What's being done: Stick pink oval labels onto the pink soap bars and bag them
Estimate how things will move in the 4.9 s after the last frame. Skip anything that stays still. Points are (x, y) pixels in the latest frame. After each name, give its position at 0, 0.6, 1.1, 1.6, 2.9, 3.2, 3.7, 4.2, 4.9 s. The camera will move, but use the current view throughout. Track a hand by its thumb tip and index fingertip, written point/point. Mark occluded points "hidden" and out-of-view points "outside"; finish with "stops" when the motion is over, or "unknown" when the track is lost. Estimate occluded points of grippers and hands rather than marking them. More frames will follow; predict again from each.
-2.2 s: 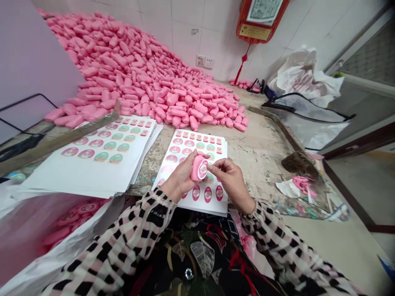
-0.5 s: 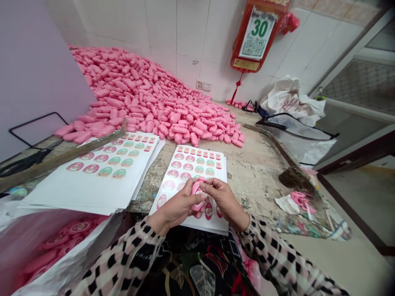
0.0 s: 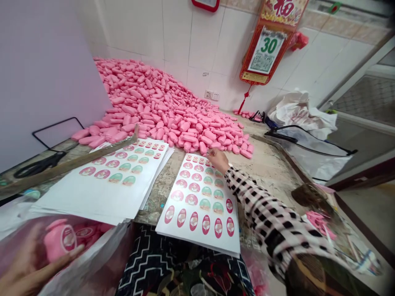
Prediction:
pink soap bar: hidden (199, 180) (213, 243) (228, 226) (227, 226) (228, 225) (221, 208) (220, 203) (218, 196)
pink oval label: (229, 206) (229, 206) (229, 206) (229, 206) (229, 206) (229, 206) (229, 206) (230, 204) (238, 197)
right hand: (206, 155)/(210, 156) (207, 183)/(207, 181) (241, 213)/(236, 214) (240, 203)/(239, 204) (237, 201)/(237, 203) (238, 204)/(238, 206) (235, 204)/(238, 207) (235, 202)/(239, 206) (243, 199)/(246, 202)

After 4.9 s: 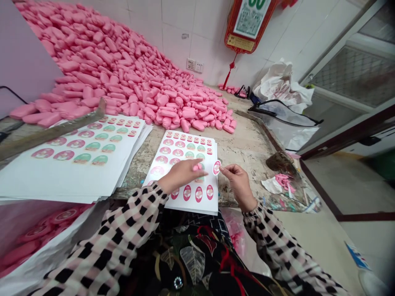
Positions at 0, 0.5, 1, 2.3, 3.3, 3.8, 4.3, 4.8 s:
pink soap bar: (197, 168) (185, 178) (185, 180) (187, 182) (187, 184) (186, 187) (188, 188) (191, 185)
pink oval label: (217, 167) (187, 178) (186, 179) (188, 181) (189, 184) (186, 187) (190, 188) (191, 186)
left hand: (207, 172)/(204, 162) (180, 156)/(197, 162) (181, 156)/(197, 162) (187, 159)/(200, 164) (187, 160)/(202, 164) (188, 164)/(196, 174) (183, 165)/(199, 176) (189, 177)/(195, 180)
right hand: (221, 167)/(223, 170) (193, 177)/(198, 179) (192, 179)/(197, 181) (197, 180)/(198, 183) (200, 185)/(198, 187) (195, 177)/(197, 174) (195, 174)/(196, 170) (198, 176)/(201, 172)

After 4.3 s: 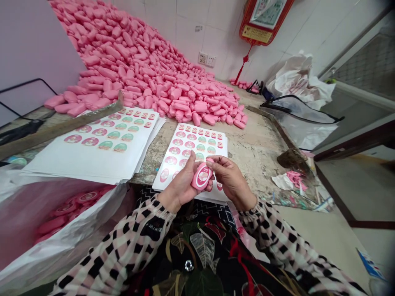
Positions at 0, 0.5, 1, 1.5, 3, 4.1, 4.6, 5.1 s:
pink soap bar: (202, 176) (204, 173) (201, 172) (204, 171) (200, 174) (179, 181) hidden hidden
pink oval label: (203, 176) (204, 174) (203, 173) (207, 171) (201, 177) (178, 181) hidden hidden
left hand: (198, 154)/(212, 166) (203, 165)/(208, 169) (184, 159)/(206, 162) (197, 163)/(208, 161) (197, 166)/(201, 161) (189, 182)/(186, 175) unknown
right hand: (209, 163)/(209, 160) (212, 165)/(214, 162) (215, 165)/(215, 164) (218, 161)/(216, 159) (208, 165)/(206, 157) (187, 173)/(183, 166) (196, 129)/(197, 130) (193, 119)/(195, 122)

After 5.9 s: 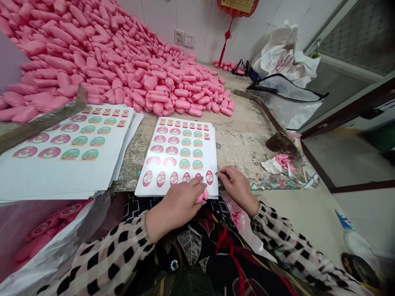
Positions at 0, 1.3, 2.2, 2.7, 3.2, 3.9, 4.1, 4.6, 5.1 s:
pink soap bar: (202, 196) (206, 198) (206, 198) (206, 199) (206, 199) (206, 199) (206, 200) (206, 200) (182, 183)
pink oval label: (209, 177) (209, 177) (209, 177) (209, 177) (209, 177) (209, 178) (209, 177) (214, 170) (186, 180)
left hand: (202, 199)/(207, 190) (203, 199)/(214, 186) (203, 199)/(215, 186) (203, 199)/(215, 186) (205, 198)/(215, 186) (203, 200)/(218, 185) (204, 200)/(218, 186) (205, 200)/(217, 186) (180, 162)/(194, 167)
right hand: (220, 174)/(219, 175) (218, 174)/(217, 175) (218, 175)/(217, 175) (218, 177)/(217, 179) (215, 172)/(215, 173) (213, 176)/(217, 177) (212, 175)/(217, 176) (218, 169)/(224, 170) (192, 180)/(197, 180)

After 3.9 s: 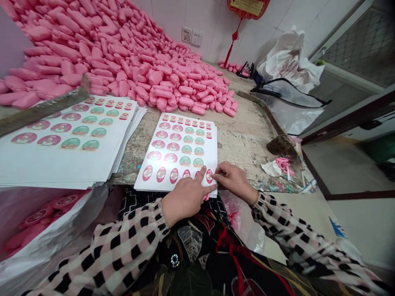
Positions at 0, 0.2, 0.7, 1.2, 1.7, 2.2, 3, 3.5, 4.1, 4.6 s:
pink soap bar: (206, 197) (206, 198) (205, 198) (183, 179) (182, 180) (182, 180) (176, 171) hidden hidden hidden
pink soap bar: hidden hidden hidden hidden hidden hidden hidden hidden (162, 129) (179, 210)
pink oval label: (209, 176) (209, 176) (215, 169) (188, 176) (184, 179) (184, 180) (179, 176) hidden hidden hidden
left hand: (202, 198)/(218, 184) (203, 198)/(218, 184) (205, 198)/(217, 185) (182, 157)/(195, 164) (182, 158)/(197, 163) (180, 158)/(197, 162) (181, 165)/(181, 165) unknown
right hand: (213, 175)/(217, 176) (213, 174)/(217, 175) (220, 167)/(225, 170) (194, 176)/(198, 177) (190, 180)/(195, 181) (194, 178)/(197, 174) (183, 159)/(181, 164) (163, 112)/(166, 108) (171, 123)/(173, 124) (208, 183)/(202, 183)

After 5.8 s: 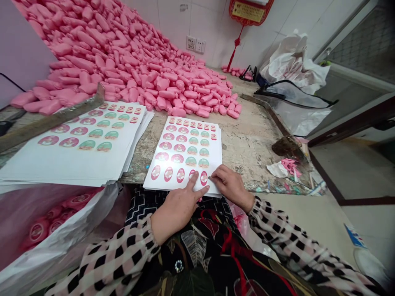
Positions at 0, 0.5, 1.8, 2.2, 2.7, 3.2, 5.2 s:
pink soap bar: (199, 199) hidden hidden hidden (179, 185) (179, 185) hidden
pink oval label: (204, 178) (204, 178) (203, 178) (204, 173) (189, 181) (181, 185) hidden
left hand: (194, 203)/(207, 187) (195, 202)/(209, 188) (194, 202)/(212, 184) (194, 205)/(209, 189) (176, 170)/(184, 169) (176, 170)/(184, 166) unknown
right hand: (213, 178)/(212, 180) (212, 179)/(211, 182) (207, 176)/(212, 179) (208, 170)/(213, 174) (196, 178)/(200, 180) (186, 184)/(191, 184) (179, 112)/(177, 107)

